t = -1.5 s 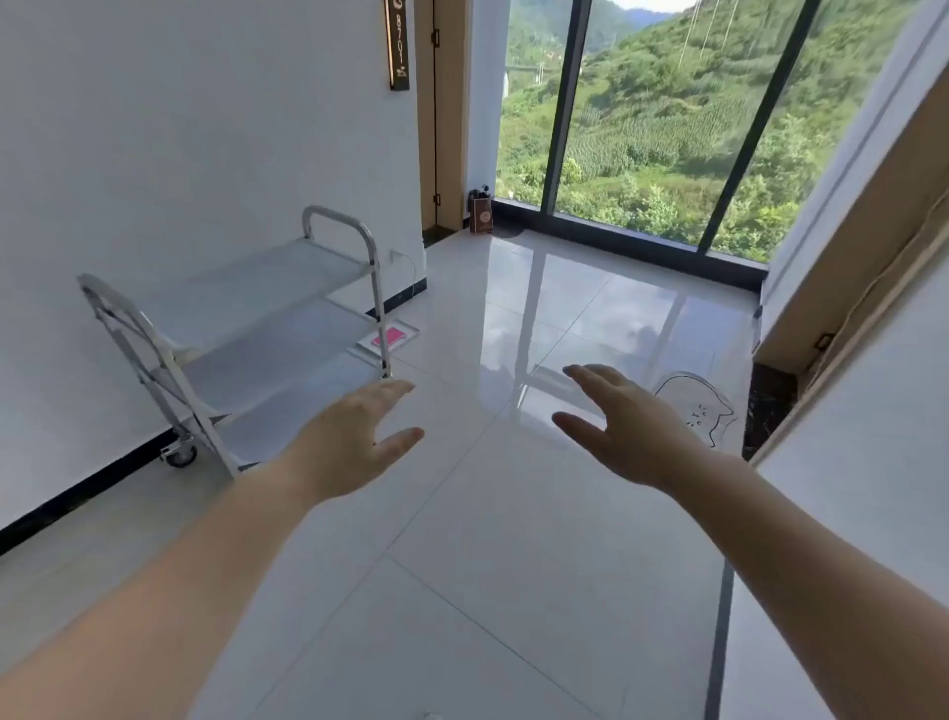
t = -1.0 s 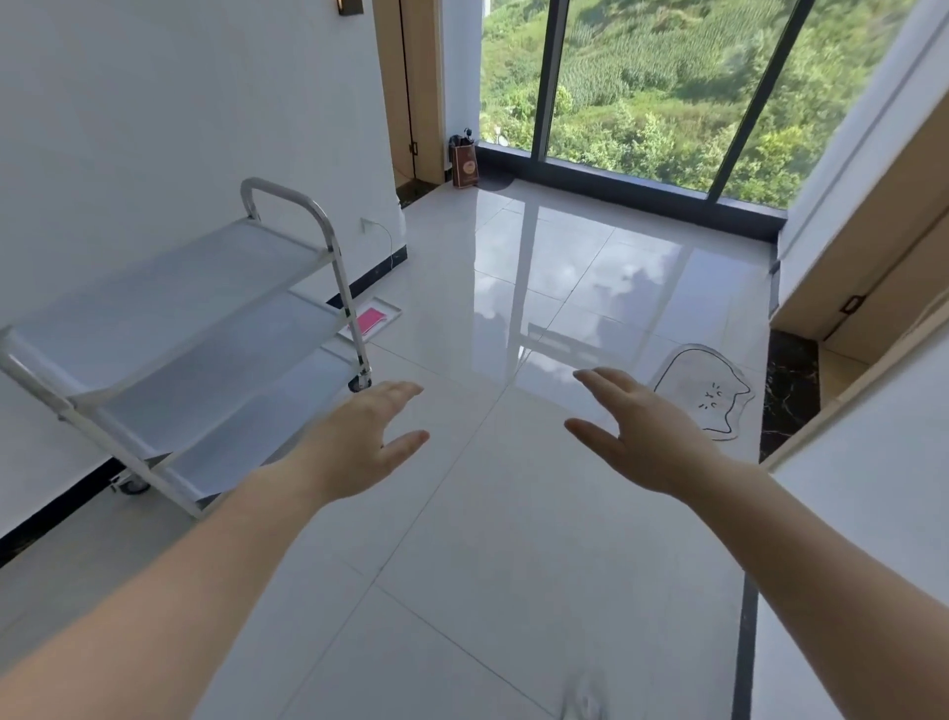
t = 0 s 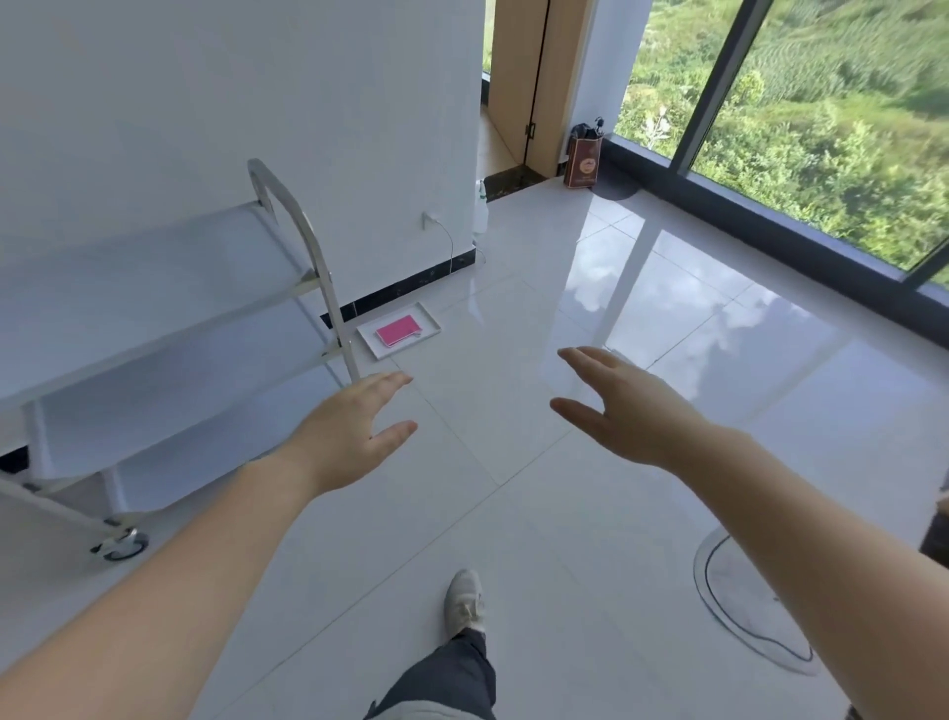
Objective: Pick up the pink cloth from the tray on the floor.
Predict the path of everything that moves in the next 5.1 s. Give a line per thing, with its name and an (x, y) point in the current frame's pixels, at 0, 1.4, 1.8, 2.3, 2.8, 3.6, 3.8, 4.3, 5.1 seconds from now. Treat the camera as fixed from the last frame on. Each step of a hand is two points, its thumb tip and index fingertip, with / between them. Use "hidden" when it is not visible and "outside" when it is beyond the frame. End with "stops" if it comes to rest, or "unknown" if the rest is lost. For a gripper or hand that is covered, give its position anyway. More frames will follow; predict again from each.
pink cloth: (397, 330) (397, 330) (397, 330) (397, 330) (397, 330) (397, 330) (399, 333) (385, 290) (337, 82)
left hand: (412, 419)/(411, 370) (489, 181)/(471, 170) (435, 154)/(421, 148) (397, 152)/(381, 149) (376, 202)/(362, 206) (385, 323)/(377, 322) (387, 328)/(379, 326) (376, 298)/(368, 295) (320, 100)/(323, 106)
right hand: (555, 399)/(561, 344) (537, 150)/(523, 138) (477, 125)/(466, 117) (422, 126)/(408, 124) (401, 185)/(388, 188) (413, 318)/(405, 320) (414, 323)/(410, 325) (391, 285)/(391, 289) (344, 49)/(335, 48)

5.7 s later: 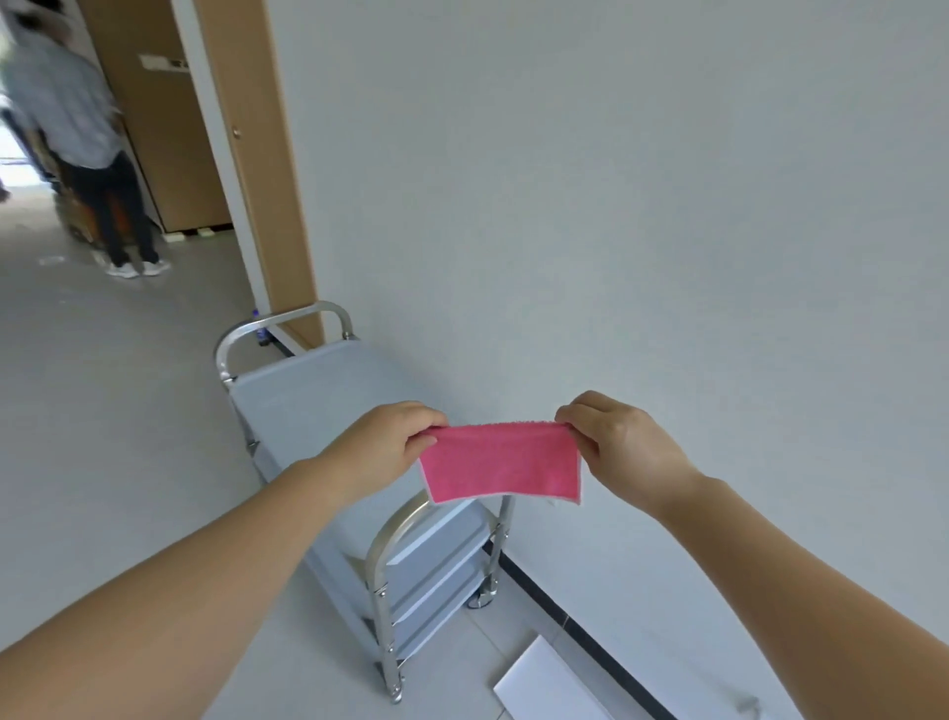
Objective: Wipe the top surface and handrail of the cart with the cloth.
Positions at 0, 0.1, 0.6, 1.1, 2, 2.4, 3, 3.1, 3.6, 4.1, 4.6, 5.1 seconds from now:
pink cloth: (501, 462) (463, 451) (267, 425) (327, 412) (347, 498) (355, 505) (373, 498) (384, 488) (440, 469) (466, 460) (377, 480) (339, 485)
left hand: (434, 433)/(447, 430) (393, 427)/(408, 422) (191, 395)/(214, 390) (280, 385)/(291, 383) (327, 439)/(338, 440) (322, 460)/(338, 461) (308, 462)/(329, 465) (308, 462)/(329, 466) (309, 464)/(331, 466) (309, 465)/(331, 466) (308, 461)/(329, 465) (305, 455)/(324, 459)
right hand: (577, 424)/(560, 424) (539, 414)/(526, 419) (332, 401)/(320, 411) (380, 405)/(373, 411) (370, 521)/(368, 520) (333, 514)/(346, 497) (355, 504)/(373, 486) (370, 495)/(390, 476) (436, 466)/(456, 454) (461, 453)/(483, 445) (370, 478)/(395, 469) (330, 487)/(357, 476)

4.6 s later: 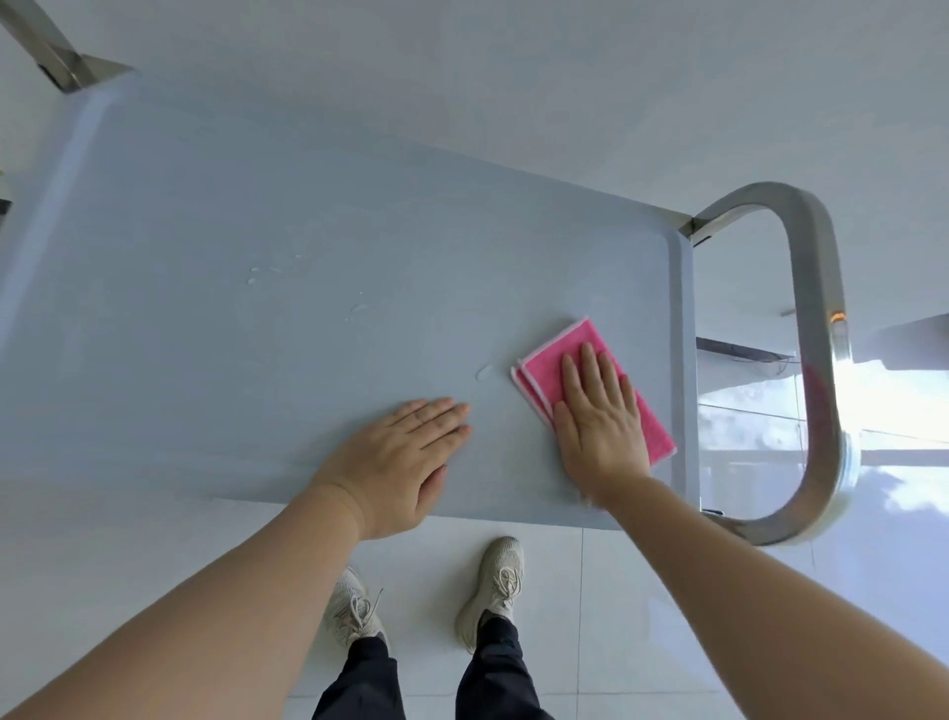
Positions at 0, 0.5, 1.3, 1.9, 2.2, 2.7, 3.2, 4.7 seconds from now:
pink cloth: (590, 401) (561, 462) (525, 384) (588, 257) (581, 242) (513, 347) (485, 443) (416, 352)
left hand: (442, 462)/(459, 428) (426, 458)/(440, 427) (378, 434)/(406, 402) (379, 431)/(407, 397) (378, 429)/(407, 396) (370, 420)/(389, 382) (368, 415)/(383, 382) (218, 416)/(246, 381)
right hand: (560, 401)/(569, 353) (527, 470)/(538, 414) (494, 393)/(478, 346) (557, 244)/(560, 205) (551, 225)/(556, 186) (476, 351)/(470, 301) (447, 455)/(441, 399) (384, 363)/(363, 312)

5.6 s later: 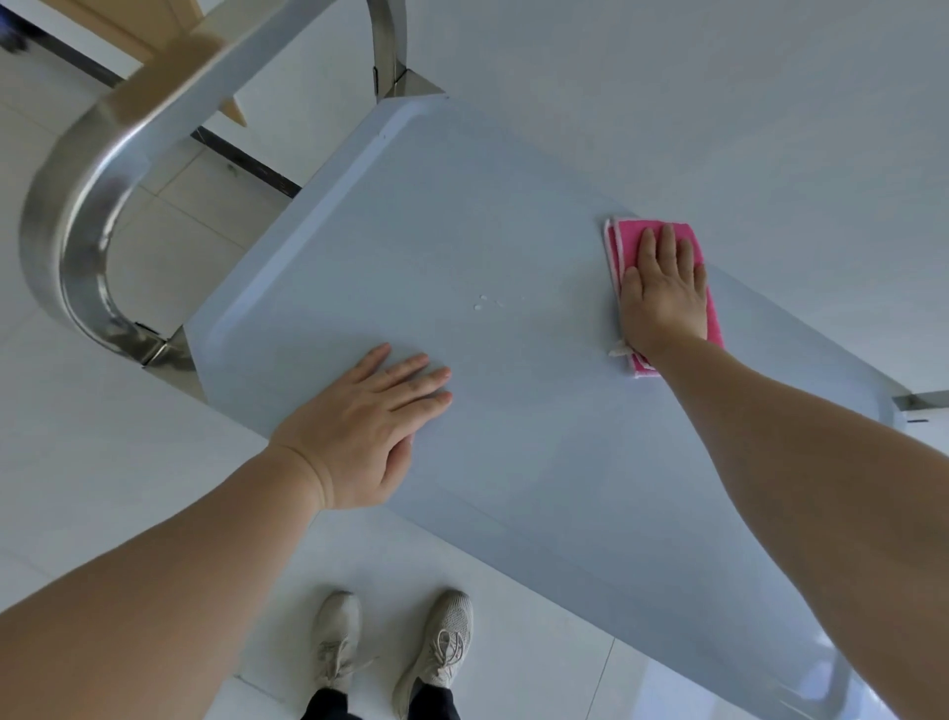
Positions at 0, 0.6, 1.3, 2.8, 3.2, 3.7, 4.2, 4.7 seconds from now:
pink cloth: (661, 292) (545, 412) (505, 491) (537, 209) (445, 298) (395, 400) (425, 361) (492, 216)
left hand: (407, 432)/(436, 395) (402, 425)/(425, 385) (317, 352)/(336, 328) (295, 341)/(334, 303) (288, 330)/(327, 284) (289, 334)/(325, 282) (289, 334)/(330, 279) (284, 338)/(322, 284)
right hand: (635, 269)/(652, 228) (506, 393)/(523, 341) (466, 468)/(493, 410) (499, 184)/(516, 143) (401, 274)/(418, 225) (352, 371)/(379, 314) (382, 337)/(397, 280) (453, 195)/(464, 150)

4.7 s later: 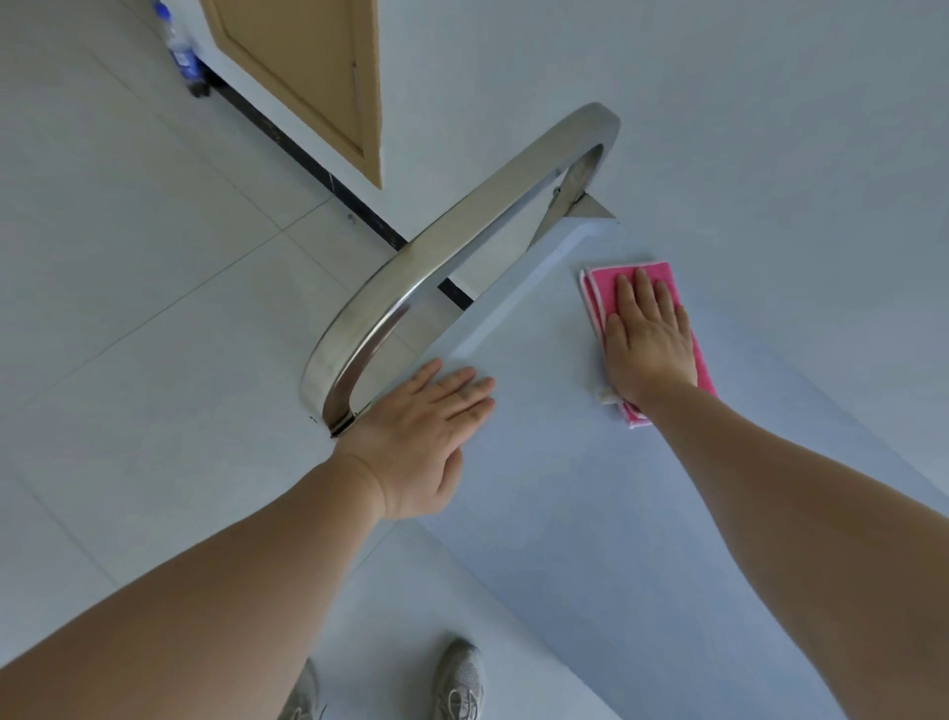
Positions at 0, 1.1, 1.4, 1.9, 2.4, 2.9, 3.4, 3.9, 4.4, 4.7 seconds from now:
pink cloth: (645, 338) (579, 272) (553, 307) (531, 348) (436, 474) (410, 485) (415, 432) (498, 545) (655, 647) (692, 656)
left hand: (463, 438)/(493, 385) (464, 434)/(495, 380) (451, 440)/(466, 421) (382, 489)/(399, 479) (284, 615)/(311, 602) (232, 663)/(259, 656) (245, 706)/(274, 687) outside outside outside
right hand: (613, 314)/(626, 273) (540, 259)/(545, 215) (510, 297)/(511, 248) (487, 342)/(485, 286) (382, 476)/(377, 403) (394, 510)/(329, 478) (383, 476)/(339, 419) (472, 585)/(435, 521) (625, 672)/(581, 617) (668, 678)/(619, 631)

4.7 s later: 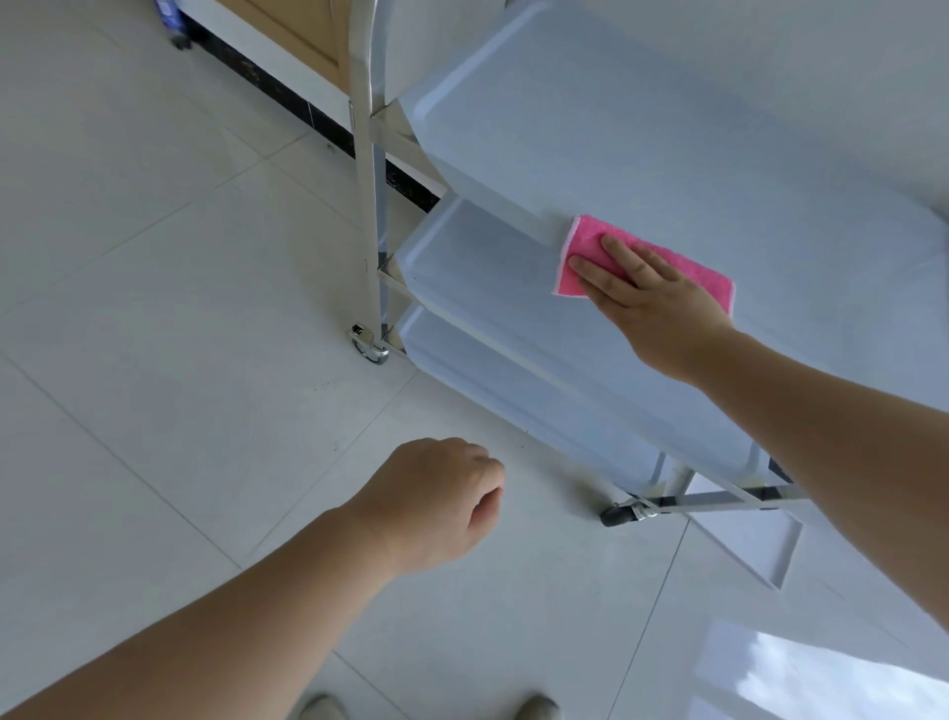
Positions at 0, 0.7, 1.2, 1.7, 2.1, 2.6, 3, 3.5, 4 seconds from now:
pink cloth: (644, 272) (769, 345) (903, 429) outside outside outside outside outside outside
left hand: (493, 488)/(481, 501) (677, 505)/(659, 513) (792, 547)/(768, 556) outside unknown
right hand: (628, 309)/(583, 271) (745, 380)/(702, 341) (882, 467)/(837, 419) outside outside outside outside outside outside

